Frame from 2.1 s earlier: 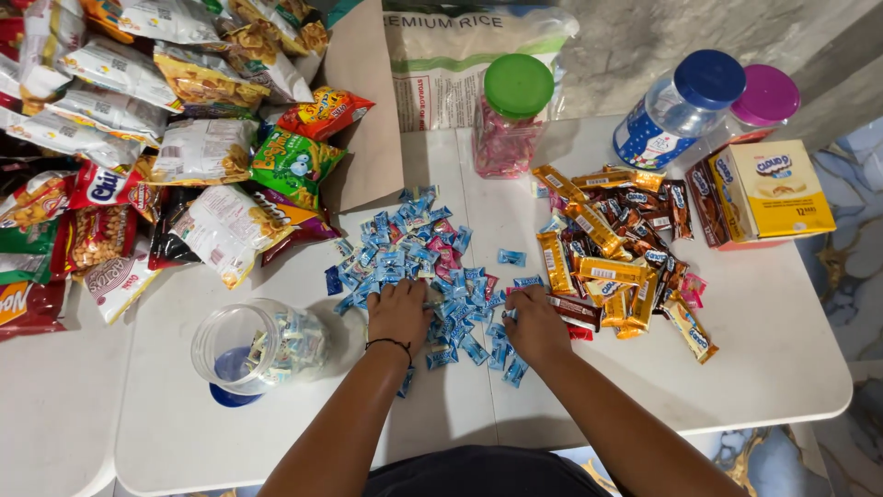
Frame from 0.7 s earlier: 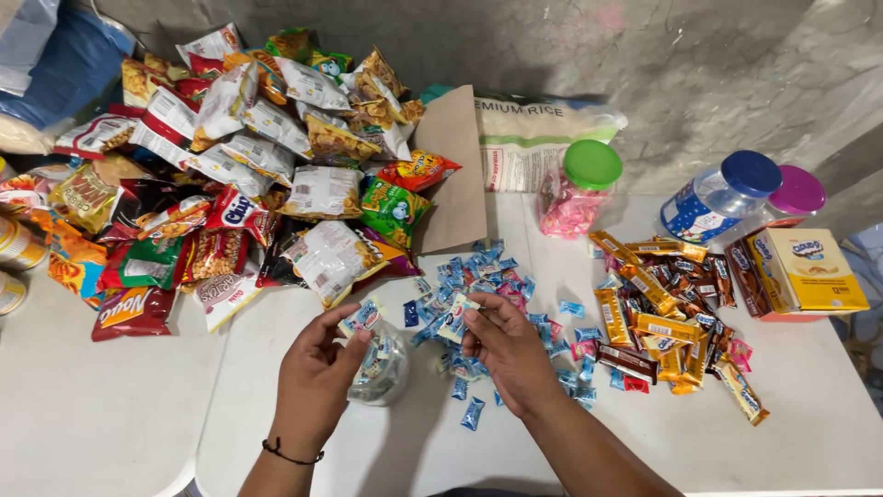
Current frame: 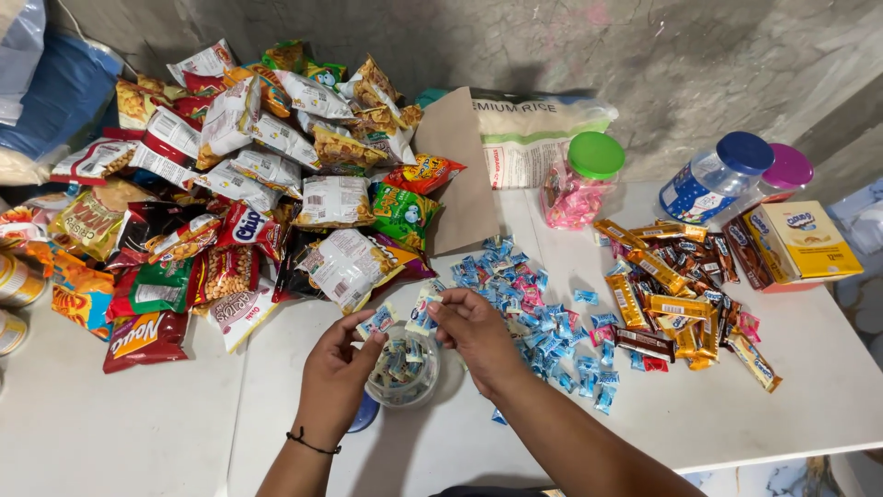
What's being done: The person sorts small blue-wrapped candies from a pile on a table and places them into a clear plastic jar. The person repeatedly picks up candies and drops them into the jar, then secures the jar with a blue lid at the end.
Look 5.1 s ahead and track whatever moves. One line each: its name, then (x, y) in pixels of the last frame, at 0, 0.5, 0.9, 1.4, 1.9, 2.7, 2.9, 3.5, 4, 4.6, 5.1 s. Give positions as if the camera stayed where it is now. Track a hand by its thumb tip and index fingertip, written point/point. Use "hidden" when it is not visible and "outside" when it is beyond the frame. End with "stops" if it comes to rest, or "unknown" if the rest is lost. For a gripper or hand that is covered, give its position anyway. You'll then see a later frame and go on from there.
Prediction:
pale blue wrapped candy: (377, 322) (340, 319) (345, 323) (373, 330) hidden hidden hidden hidden hidden hidden hidden
pale blue wrapped candy: (424, 312) (396, 351) (411, 349) hidden hidden hidden hidden hidden hidden hidden hidden
pale blue wrapped candy: hidden hidden hidden hidden hidden hidden hidden (530, 334) (532, 331) (440, 310) (379, 335)
pale blue wrapped candy: hidden hidden hidden hidden hidden hidden hidden (539, 315) (565, 311) (501, 299) (451, 306)
left hand: (383, 338)/(376, 313) (344, 330)/(338, 312) (351, 337)/(344, 316) (379, 343)/(373, 327) (413, 353)/(409, 341) (508, 368)/(496, 351) (521, 365)/(502, 343) (525, 351)/(518, 342) (531, 332)/(525, 326) (442, 321)/(437, 309) (375, 342)/(374, 332)
right hand: (433, 307)/(435, 303) (400, 357)/(402, 347) (404, 356)/(404, 342) (500, 311)/(492, 315) (541, 305)/(535, 308) (537, 327)/(529, 323) (526, 327)/(527, 306) (542, 322)/(550, 318) (574, 321)/(564, 310) (514, 309)/(503, 295) (461, 319)/(455, 311)

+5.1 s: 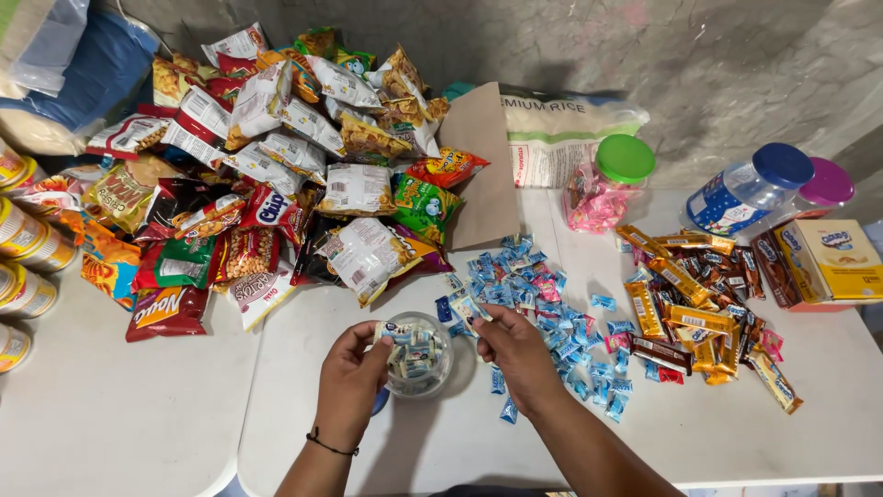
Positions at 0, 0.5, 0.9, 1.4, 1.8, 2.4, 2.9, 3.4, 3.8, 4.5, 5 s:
pale blue wrapped candy: (393, 333) (369, 329) (371, 335) (396, 337) hidden hidden hidden hidden hidden hidden hidden
pale blue wrapped candy: (468, 308) (426, 338) hidden hidden hidden hidden hidden hidden hidden hidden hidden
pale blue wrapped candy: hidden hidden hidden hidden hidden hidden hidden hidden (540, 327) (523, 301) (395, 326)
pale blue wrapped candy: hidden hidden hidden hidden hidden hidden hidden hidden (572, 308) (554, 297) (470, 313)
left hand: (388, 339)/(388, 328) (364, 335)/(365, 327) (366, 341)/(365, 332) (393, 343)/(392, 331) (410, 351)/(408, 336) (483, 361)/(487, 350) (521, 364)/(518, 353) (524, 365)/(519, 347) (552, 335)/(539, 323) (523, 320)/(516, 303) (393, 342)/(390, 335)
right hand: (478, 322)/(471, 313) (430, 349)/(427, 333) (425, 354)/(426, 340) (522, 324)/(514, 327) (567, 329)/(560, 331) (609, 326)/(601, 329) (570, 338)/(567, 332) (554, 344)/(555, 332) (580, 318)/(579, 315) (565, 311)/(562, 301) (479, 327)/(477, 314)

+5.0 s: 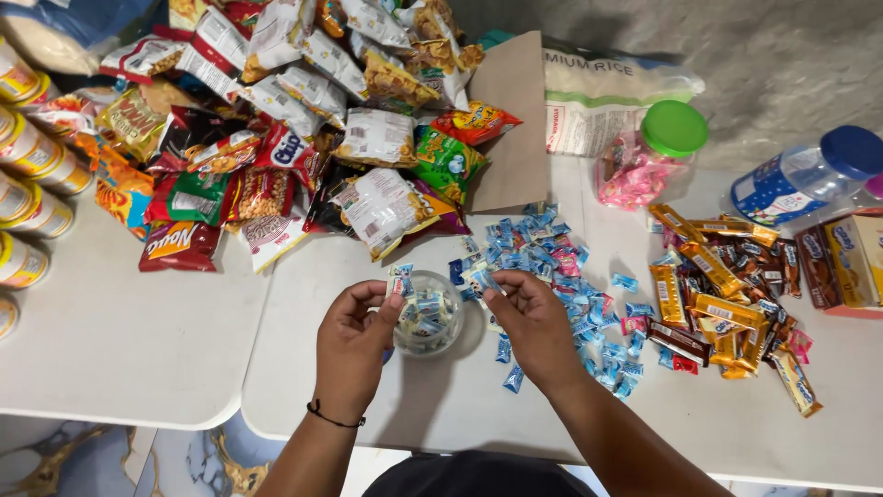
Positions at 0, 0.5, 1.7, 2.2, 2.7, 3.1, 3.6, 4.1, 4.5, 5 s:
clear plastic jar: (428, 315) (428, 315) (428, 315) (423, 315) (420, 323) (413, 324) (414, 330) (407, 333) (409, 323) (408, 324)
blue jar lid: (386, 353) (386, 353) (386, 353) (373, 339) (406, 302) (412, 308) (411, 307) (401, 309) (406, 304) (414, 300)
pale blue wrapped candy: (480, 277) (431, 301) hidden hidden hidden hidden hidden hidden hidden hidden
left hand: (397, 298)/(394, 290) (386, 304)/(386, 296) (385, 283)/(382, 262) (388, 365)/(362, 307) (426, 346)/(378, 279) (427, 350)/(387, 298) (420, 353)/(391, 263) (420, 359)/(402, 274) (424, 340)/(399, 275) (432, 355)/(403, 269)
right hand: (488, 294)/(487, 280) (440, 322)/(439, 299) (525, 296)/(515, 292) (420, 357)/(457, 275) (420, 356)/(445, 284) (418, 356)/(439, 278) (416, 359)/(417, 278) (402, 352)/(368, 303) (376, 336)/(401, 267) (415, 354)/(430, 261)

